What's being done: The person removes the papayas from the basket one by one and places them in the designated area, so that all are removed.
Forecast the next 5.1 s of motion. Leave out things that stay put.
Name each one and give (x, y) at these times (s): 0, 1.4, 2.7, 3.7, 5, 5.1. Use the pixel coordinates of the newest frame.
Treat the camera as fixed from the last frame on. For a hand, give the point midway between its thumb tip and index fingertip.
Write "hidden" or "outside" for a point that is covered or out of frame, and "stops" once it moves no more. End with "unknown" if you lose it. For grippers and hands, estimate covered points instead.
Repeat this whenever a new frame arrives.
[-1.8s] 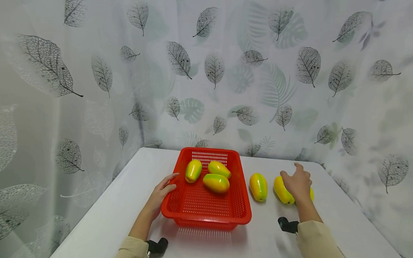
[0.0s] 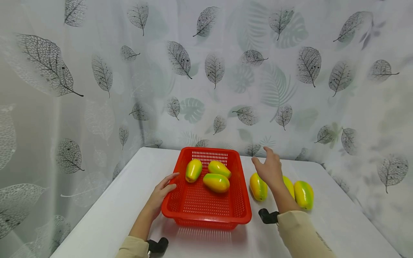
right hand: (262, 153) (236, 154) (223, 162) (219, 169) (218, 175) (218, 176)

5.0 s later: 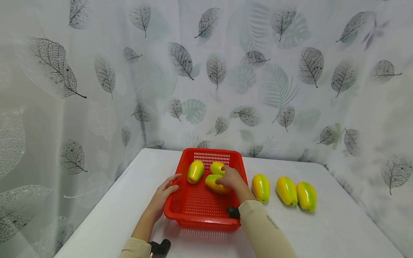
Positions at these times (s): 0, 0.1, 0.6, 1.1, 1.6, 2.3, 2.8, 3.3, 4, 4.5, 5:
yellow-green papaya: (218, 184) (218, 184) (219, 184) (218, 184) (217, 183) (217, 174) (219, 169) (225, 164) (237, 162) (245, 164) (252, 167)
right hand: (220, 176) (220, 176) (220, 179) (220, 181) (221, 179) (221, 172) (222, 165) (230, 162) (241, 160) (250, 162) (258, 165)

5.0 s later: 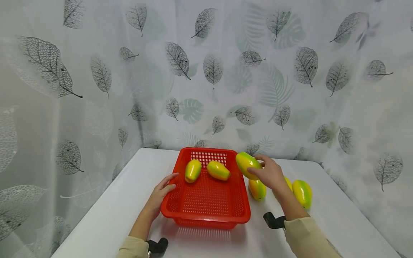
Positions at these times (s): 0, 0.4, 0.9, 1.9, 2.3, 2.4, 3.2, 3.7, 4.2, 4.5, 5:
yellow-green papaya: (248, 166) (254, 176) (261, 187) (265, 214) (265, 214) (265, 213) (261, 214) stops
right hand: (254, 164) (259, 174) (265, 185) (268, 211) (268, 210) (268, 211) (262, 201) (253, 195) (242, 193) (238, 190) (229, 182)

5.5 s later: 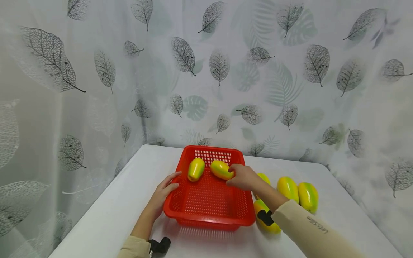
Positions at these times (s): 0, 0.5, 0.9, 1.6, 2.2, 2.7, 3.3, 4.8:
right hand: (229, 180) (229, 175) (227, 172) (228, 166) (228, 164) (225, 164) (223, 165) (220, 169)

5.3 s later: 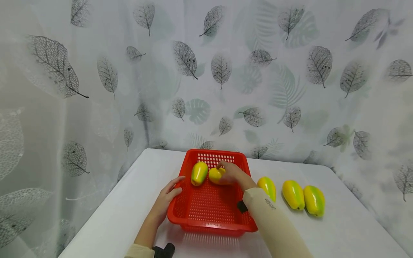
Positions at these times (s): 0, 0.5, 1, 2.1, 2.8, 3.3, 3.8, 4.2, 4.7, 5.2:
yellow-green papaya: (220, 176) (221, 177) (218, 176) (223, 172) (242, 174) (255, 177) (268, 185) (282, 192) (293, 202) (298, 214)
right hand: (220, 175) (222, 175) (220, 173) (228, 169) (246, 172) (260, 176) (274, 183) (285, 188) (297, 198) (304, 211)

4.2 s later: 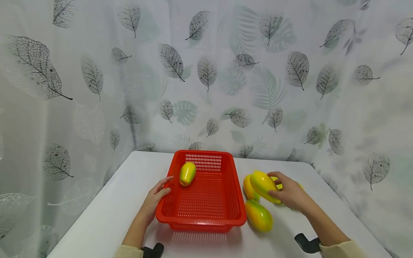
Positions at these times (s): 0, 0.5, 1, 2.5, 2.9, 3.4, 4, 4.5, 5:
yellow-green papaya: (265, 186) (275, 195) (280, 206) (284, 216) (282, 214) (282, 214) (282, 214) hidden hidden
right hand: (269, 184) (280, 192) (286, 204) (289, 213) (289, 210) (279, 203) (272, 200) (266, 195) (257, 191)

